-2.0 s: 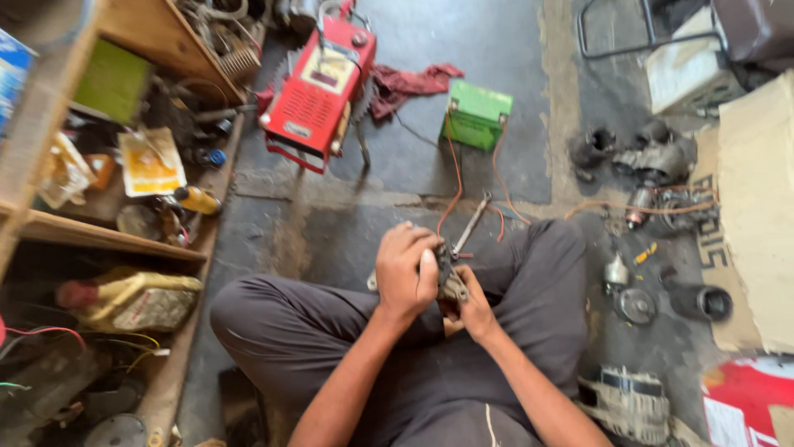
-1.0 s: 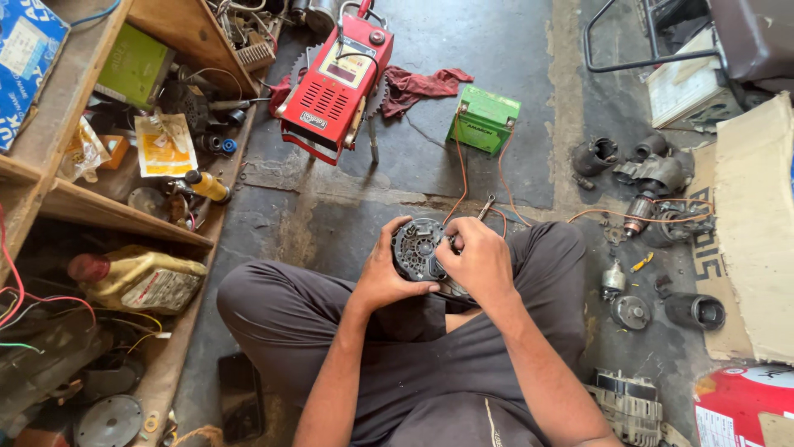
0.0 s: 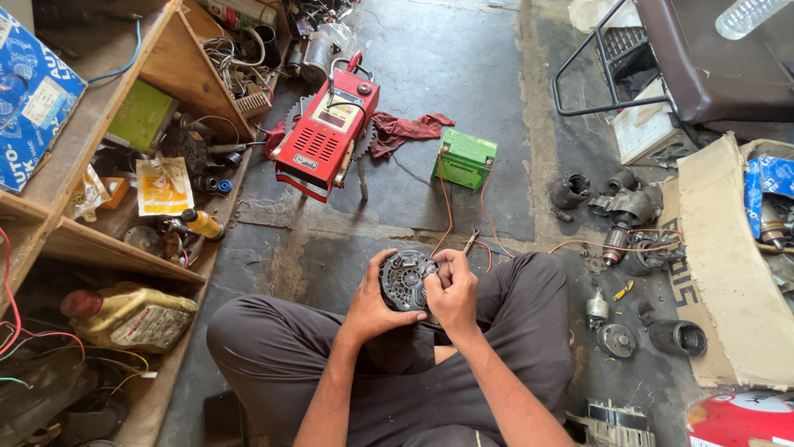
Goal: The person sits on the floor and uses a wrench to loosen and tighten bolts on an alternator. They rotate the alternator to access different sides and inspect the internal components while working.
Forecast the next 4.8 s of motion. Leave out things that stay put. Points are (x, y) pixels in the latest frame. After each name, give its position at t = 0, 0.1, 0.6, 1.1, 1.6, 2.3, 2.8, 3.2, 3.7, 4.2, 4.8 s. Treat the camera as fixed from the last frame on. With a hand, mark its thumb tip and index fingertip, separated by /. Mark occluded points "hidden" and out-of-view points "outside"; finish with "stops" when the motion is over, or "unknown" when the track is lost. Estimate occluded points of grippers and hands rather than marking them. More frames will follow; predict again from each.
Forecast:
left hand: (422, 317)/(390, 249) (422, 317)/(390, 250) (406, 295)/(397, 246) (413, 277)/(420, 260) (415, 272)/(422, 252) (386, 267)/(383, 259) (394, 286)/(388, 261) (405, 288)/(397, 258) stops
right hand: (435, 272)/(438, 260) (431, 268)/(440, 265) (433, 270)/(437, 262) (429, 274)/(439, 268) (431, 272)/(433, 261) (429, 271)/(432, 254) (430, 268)/(438, 261) (427, 266)/(442, 265) (428, 269)/(435, 261) (426, 269)/(440, 266) (433, 266)/(448, 280)

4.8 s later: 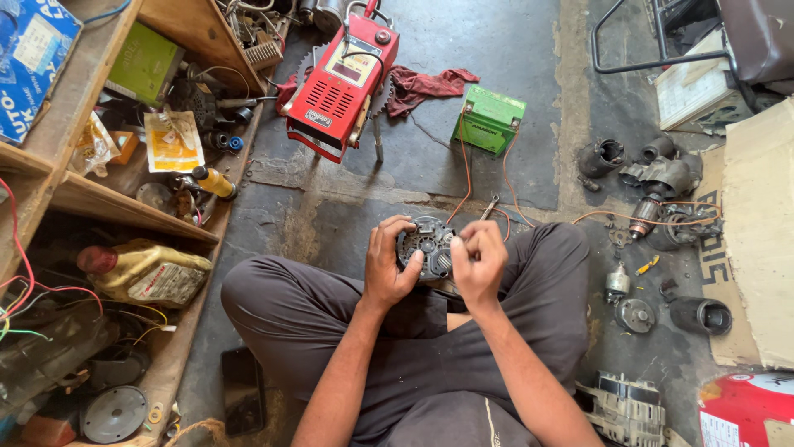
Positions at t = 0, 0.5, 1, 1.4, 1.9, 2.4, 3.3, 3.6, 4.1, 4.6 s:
left hand: (419, 253)/(409, 225) (418, 252)/(409, 225) (390, 250)/(395, 211) (366, 236)/(396, 219) (360, 232)/(397, 221) (378, 234)/(400, 221) (393, 237)/(401, 220) stops
right hand: (452, 235)/(466, 250) (444, 247)/(458, 234) (466, 231)/(470, 238) (463, 231)/(468, 235) (446, 241)/(452, 233) (456, 237)/(461, 234) (452, 238)/(454, 234) (448, 241)/(457, 234) stops

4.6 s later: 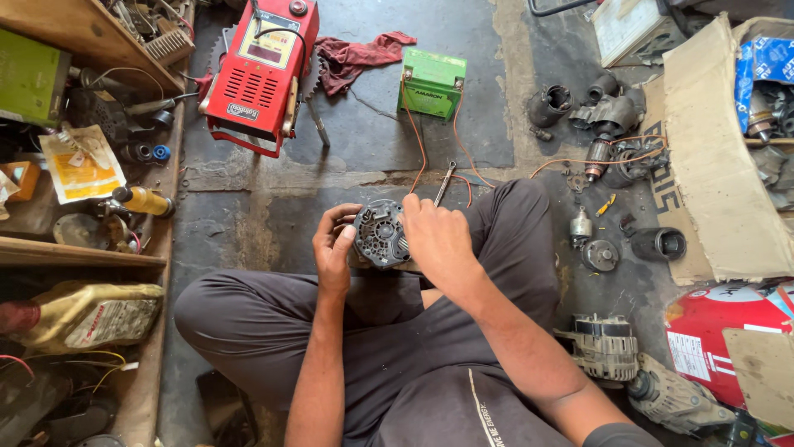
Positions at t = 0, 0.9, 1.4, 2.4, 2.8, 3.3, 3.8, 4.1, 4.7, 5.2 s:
silver alternator with black end cover: (382, 235) (383, 234) (382, 235) (389, 235) (389, 230) (388, 240) (397, 235) (404, 224) (407, 230) (399, 254)
screwdriver with pale yellow handle: hidden hidden hidden hidden hidden hidden (537, 160) (477, 204) (480, 205) (444, 191)
left hand: (352, 230)/(355, 209) (402, 275)/(367, 200) (403, 275)/(367, 200) (401, 272)/(368, 200) (392, 272)/(373, 198) (387, 283)/(370, 207) (385, 272)/(352, 252) (384, 254)/(372, 248) (402, 271)/(388, 270) (410, 294)/(398, 310)
right hand: (401, 221)/(416, 214) (402, 218)/(413, 210) (403, 220)/(416, 216) (462, 122)/(472, 116) (460, 132)/(473, 134) (460, 121)/(475, 126) (503, 143)/(500, 138) (449, 189)/(451, 186) (463, 182)/(430, 192) (425, 195)/(421, 200)

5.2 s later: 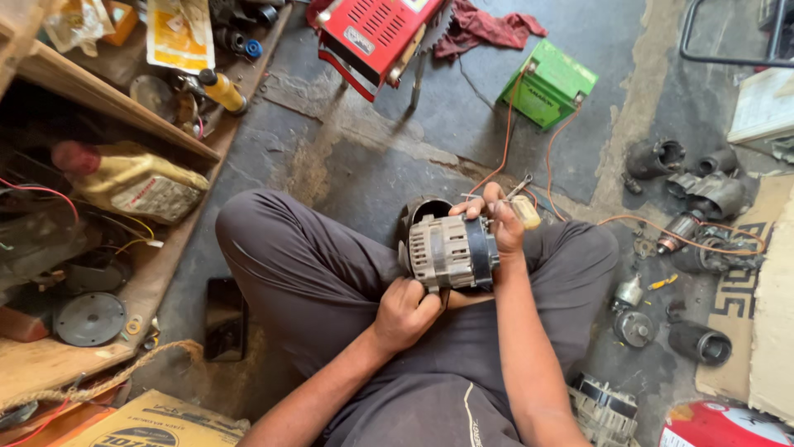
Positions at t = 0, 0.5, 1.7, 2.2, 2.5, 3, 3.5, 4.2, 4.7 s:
silver alternator with black end cover: (449, 252) (452, 257) (458, 228) stops
screwdriver with pale yellow handle: (522, 211) (525, 230) (550, 209) (534, 205) (533, 205) (544, 215) stops
left hand: (445, 296)/(427, 308) (444, 296)/(427, 302) (464, 257)/(457, 195) stops
right hand: (502, 206)/(493, 208) (496, 198)/(491, 204) (494, 220)/(489, 218) (481, 214)/(482, 209) stops

